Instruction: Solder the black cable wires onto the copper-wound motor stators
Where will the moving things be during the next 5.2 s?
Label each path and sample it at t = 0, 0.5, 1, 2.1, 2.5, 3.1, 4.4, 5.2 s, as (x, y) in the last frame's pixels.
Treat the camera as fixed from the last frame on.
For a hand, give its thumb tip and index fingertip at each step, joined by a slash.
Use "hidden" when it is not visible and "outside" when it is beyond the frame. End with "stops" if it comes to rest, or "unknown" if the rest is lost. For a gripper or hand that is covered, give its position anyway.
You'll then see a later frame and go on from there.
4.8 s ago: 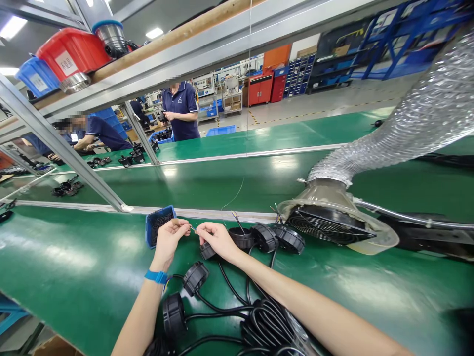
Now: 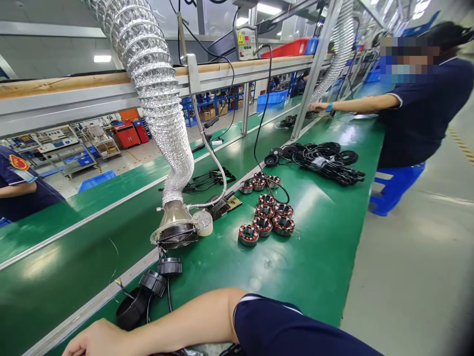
black round cap with cable: hidden hidden outside outside outside outside (101, 341) (101, 341)

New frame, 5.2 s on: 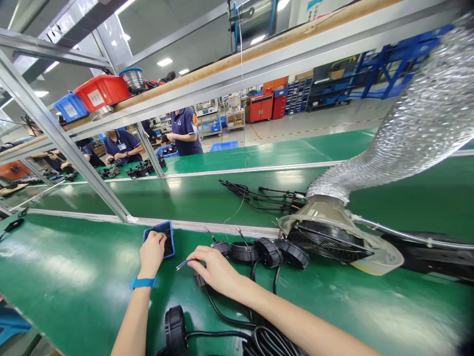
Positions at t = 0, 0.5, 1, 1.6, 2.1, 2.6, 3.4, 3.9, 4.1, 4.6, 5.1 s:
black round cap with cable: (201, 277) (210, 278) stops
left hand: (163, 236)/(165, 238) (164, 235)/(165, 237) (163, 235)/(165, 237) (162, 236)/(164, 237) (185, 233)/(185, 233) (191, 237)/(191, 237) (198, 246)/(196, 247) (194, 238)/(194, 238) (192, 236)/(191, 236) (193, 237)/(193, 237) (197, 242)/(198, 246)
right hand: (189, 262)/(185, 264) (196, 248)/(194, 258) (198, 250)/(196, 255) (197, 246)/(194, 252) stops

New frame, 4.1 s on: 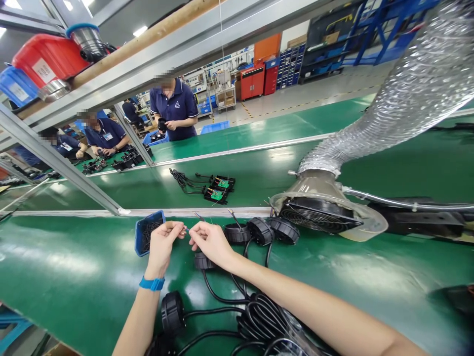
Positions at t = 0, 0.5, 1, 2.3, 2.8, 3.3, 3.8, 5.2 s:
black round cap with cable: (204, 260) (205, 260) (205, 259) (205, 260) (212, 265) (213, 265) (215, 265) (202, 252)
left hand: (183, 225)/(183, 224) (184, 226)/(184, 226) (188, 230)/(190, 234) (183, 225)/(184, 225) unknown
right hand: (190, 232)/(190, 238) (189, 232)/(190, 237) (189, 232)/(189, 238) (188, 233)/(188, 239) (189, 235)/(189, 240) (193, 246)/(201, 239) (196, 248)/(191, 235) (197, 236)/(194, 240)

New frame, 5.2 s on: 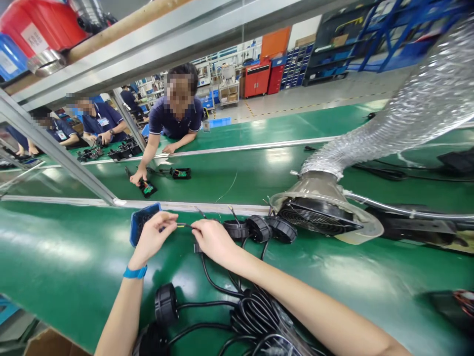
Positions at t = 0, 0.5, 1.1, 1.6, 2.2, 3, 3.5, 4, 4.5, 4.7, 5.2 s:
black round cap with cable: (200, 245) (227, 234) stops
black round cap with cable: (166, 304) (166, 304) (171, 298) (176, 283) (179, 284) (193, 264) (201, 246) (198, 253) stops
left hand: (176, 222)/(178, 216) (158, 221)/(157, 217) (155, 222)/(158, 220) (152, 218)/(156, 217) (151, 219)/(154, 216) (150, 218)/(153, 216) (148, 216)/(152, 211) (170, 220)/(166, 210) (172, 221)/(167, 211) (173, 222)/(169, 212) (179, 230)/(177, 220)
right hand: (195, 229)/(191, 233) (193, 233)/(188, 219) (165, 325)/(169, 306) (183, 280)/(170, 285) (164, 265)/(172, 279) (178, 238)/(176, 245) (187, 223)/(185, 231) (181, 230)/(182, 235) stops

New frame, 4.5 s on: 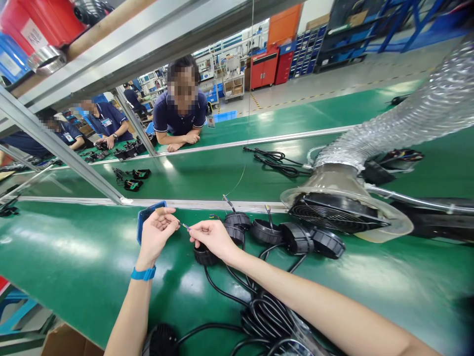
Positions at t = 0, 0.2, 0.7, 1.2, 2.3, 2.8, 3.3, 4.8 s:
left hand: (178, 221)/(173, 210) (179, 221)/(175, 211) (185, 230)/(183, 220) (179, 220)/(176, 212) (185, 224)/(184, 220) (182, 218)/(180, 217) (184, 219)/(183, 219) (174, 215)/(175, 208)
right hand: (187, 231)/(188, 236) (187, 231)/(188, 236) (188, 229)/(189, 235) (187, 230)/(190, 236) (188, 229)/(190, 233) (188, 230)/(189, 234) (187, 230)/(189, 234) (190, 235)/(192, 245)

